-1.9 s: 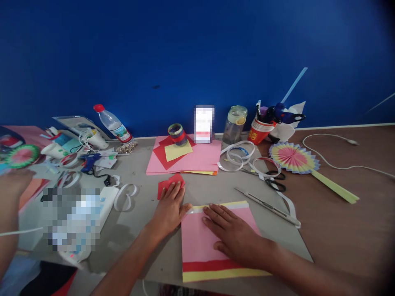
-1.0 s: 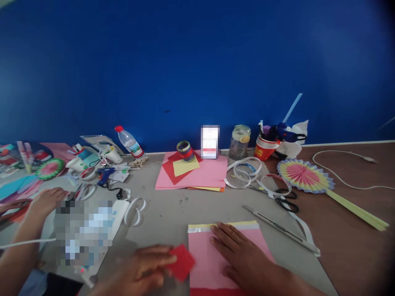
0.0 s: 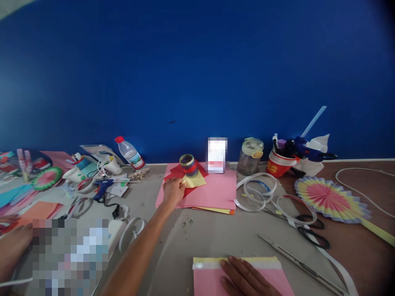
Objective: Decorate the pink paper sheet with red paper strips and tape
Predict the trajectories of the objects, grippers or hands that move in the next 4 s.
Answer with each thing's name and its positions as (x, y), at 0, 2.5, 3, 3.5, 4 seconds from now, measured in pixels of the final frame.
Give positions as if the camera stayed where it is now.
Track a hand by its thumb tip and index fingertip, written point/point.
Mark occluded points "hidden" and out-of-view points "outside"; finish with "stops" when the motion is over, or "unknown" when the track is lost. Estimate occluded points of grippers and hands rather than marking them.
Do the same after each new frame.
small yellow paper square: (194, 180) (186, 183) (197, 178) (225, 190) (179, 182)
small striped cup: (188, 165) (223, 167) stops
left hand: (184, 183)/(184, 187) (217, 171)/(204, 154) (190, 187)/(189, 184) (218, 202)/(219, 193) (189, 183)/(187, 177)

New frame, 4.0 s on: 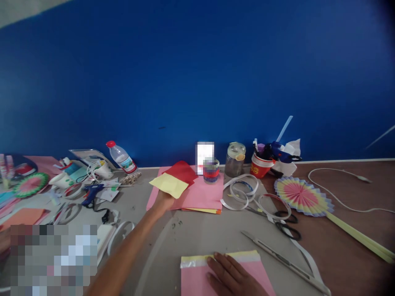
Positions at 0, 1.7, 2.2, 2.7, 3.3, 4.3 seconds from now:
small yellow paper square: (169, 185) (168, 166) (190, 174) (187, 169) (187, 174) (187, 175)
left hand: (180, 186)/(178, 180) (159, 174)/(165, 170) (192, 184)/(197, 184) (195, 179)/(197, 176) (179, 182)/(181, 177) (173, 192)/(175, 193)
right hand: (216, 285)/(211, 276) (232, 278)/(223, 268) unknown

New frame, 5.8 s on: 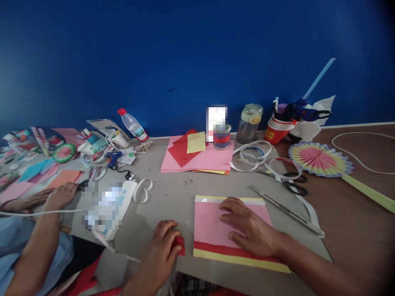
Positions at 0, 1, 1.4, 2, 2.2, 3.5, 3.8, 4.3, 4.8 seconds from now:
small red paper rectangle: (177, 245) (202, 216) (225, 225) (230, 211) (229, 209) (221, 182) stops
left hand: (175, 244)/(180, 240) (198, 209)/(201, 193) (222, 214)/(228, 195) (221, 202)/(222, 188) (218, 199)/(219, 187) (188, 176)/(191, 173) (185, 176)/(188, 172) (184, 176)/(189, 174) (185, 176)/(190, 175)
right hand: (231, 234)/(221, 223) (231, 228)/(221, 215) (232, 214)/(226, 207) (240, 195)/(242, 204) (240, 194)/(242, 204) (213, 163)/(211, 162) (186, 156)/(187, 154) (182, 151)/(184, 151) (183, 153)/(182, 155)

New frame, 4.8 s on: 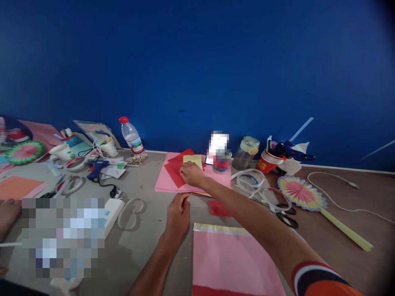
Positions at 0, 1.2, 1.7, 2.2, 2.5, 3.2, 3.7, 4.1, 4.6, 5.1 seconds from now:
small red paper rectangle: (219, 209) (219, 209) (219, 209) (219, 209) (219, 209) (219, 209) (219, 209) (223, 208) (228, 204) (223, 217)
large red paper square: (179, 169) (221, 206) (223, 201) (225, 200) (222, 198) (203, 182) (188, 173) stops
left hand: (187, 199)/(191, 198) (205, 205)/(197, 187) (208, 212)/(207, 203) (211, 225)/(213, 208) (204, 216)/(206, 207) (191, 195)/(189, 191) (186, 192)/(179, 180) (184, 195)/(178, 179) (193, 199)/(193, 187) (217, 225)/(228, 217)

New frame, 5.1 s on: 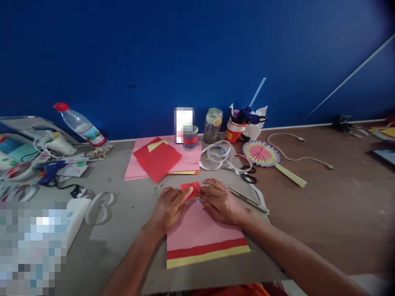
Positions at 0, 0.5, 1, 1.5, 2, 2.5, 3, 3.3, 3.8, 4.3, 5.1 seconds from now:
small red paper rectangle: (191, 191) (195, 198) (185, 200) (182, 201) (183, 202) (190, 201) (196, 212) (194, 213) (192, 212) stops
small striped cup: (190, 137) (190, 137) (188, 137) (147, 142) stops
left hand: (184, 199)/(193, 190) (190, 206)/(195, 204) (181, 206)/(187, 205) (179, 208)/(186, 209) (181, 208)/(187, 209) (184, 204)/(189, 201) (184, 221)/(191, 214) (183, 218)/(190, 218) (182, 219)/(188, 221) (181, 223)/(187, 226) (179, 219)/(183, 222)
right hand: (206, 202)/(197, 198) (212, 169)/(209, 154) (180, 133)/(193, 118) (139, 140)/(144, 125) (135, 140)/(148, 122) (202, 208)/(195, 195) (209, 208)/(205, 212) (204, 211)/(205, 215) (203, 220)/(204, 223) (203, 218)/(205, 223) (203, 213)/(206, 220)

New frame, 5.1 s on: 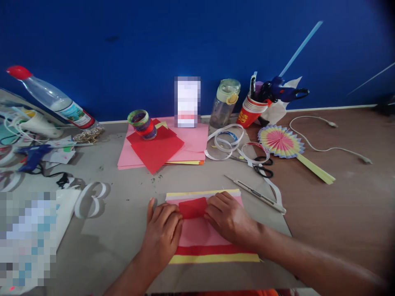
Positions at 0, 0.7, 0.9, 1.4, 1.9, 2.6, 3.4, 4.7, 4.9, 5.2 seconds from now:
small red paper rectangle: (193, 208) (193, 208) (193, 207) (193, 206) (191, 206) (197, 214) (200, 233) (196, 239) stops
left hand: (179, 217)/(184, 220) (180, 214)/(183, 219) (180, 213)/(183, 219) (181, 212)/(182, 218) (177, 214)/(182, 217) (166, 209)/(167, 200) (173, 209)/(172, 205) (174, 212)/(177, 208) stops
right hand: (207, 211)/(210, 217) (205, 213)/(212, 218) (204, 212)/(211, 217) (204, 210)/(210, 215) (206, 215)/(206, 216) (210, 215)/(204, 220) (203, 231)/(195, 228) (185, 207)/(182, 212) stops

